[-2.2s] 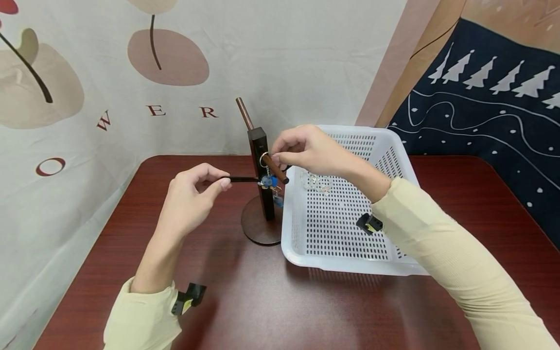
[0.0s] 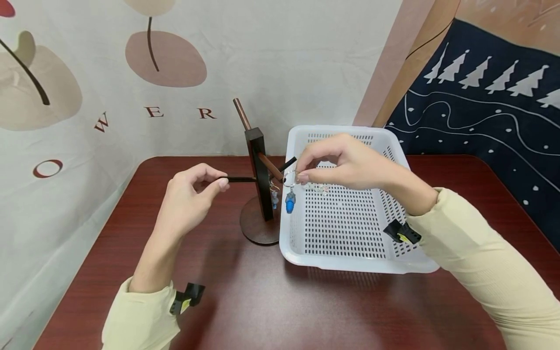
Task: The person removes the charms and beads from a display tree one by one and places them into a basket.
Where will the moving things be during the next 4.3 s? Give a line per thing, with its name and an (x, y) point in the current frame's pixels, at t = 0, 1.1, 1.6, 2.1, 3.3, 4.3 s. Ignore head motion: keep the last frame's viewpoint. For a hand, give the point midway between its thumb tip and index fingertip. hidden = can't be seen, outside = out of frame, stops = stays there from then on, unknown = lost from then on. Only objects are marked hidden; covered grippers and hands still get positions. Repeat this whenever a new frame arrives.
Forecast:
blue cartoon charm keychain: (290, 200) (325, 178) (322, 183) (321, 189) (320, 198) (320, 198)
right hand: (294, 181) (324, 165) (322, 172) (321, 178) (316, 174) (287, 182)

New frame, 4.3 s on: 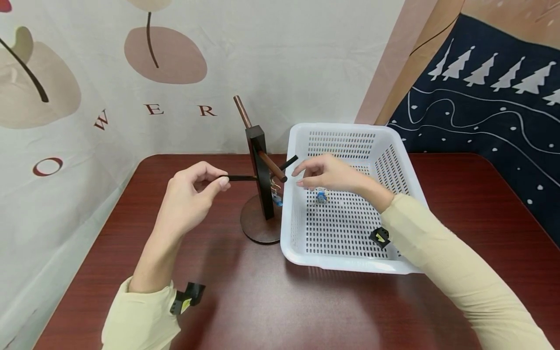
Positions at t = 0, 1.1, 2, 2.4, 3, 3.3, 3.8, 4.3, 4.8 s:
blue cartoon charm keychain: (277, 198) (277, 198) (280, 190) (277, 190) (281, 184) (287, 182) (306, 176) (313, 175) (317, 184)
right hand: (289, 181) (273, 192) (279, 184) (281, 180) (289, 174) (293, 171) (301, 164) (311, 163) (317, 173)

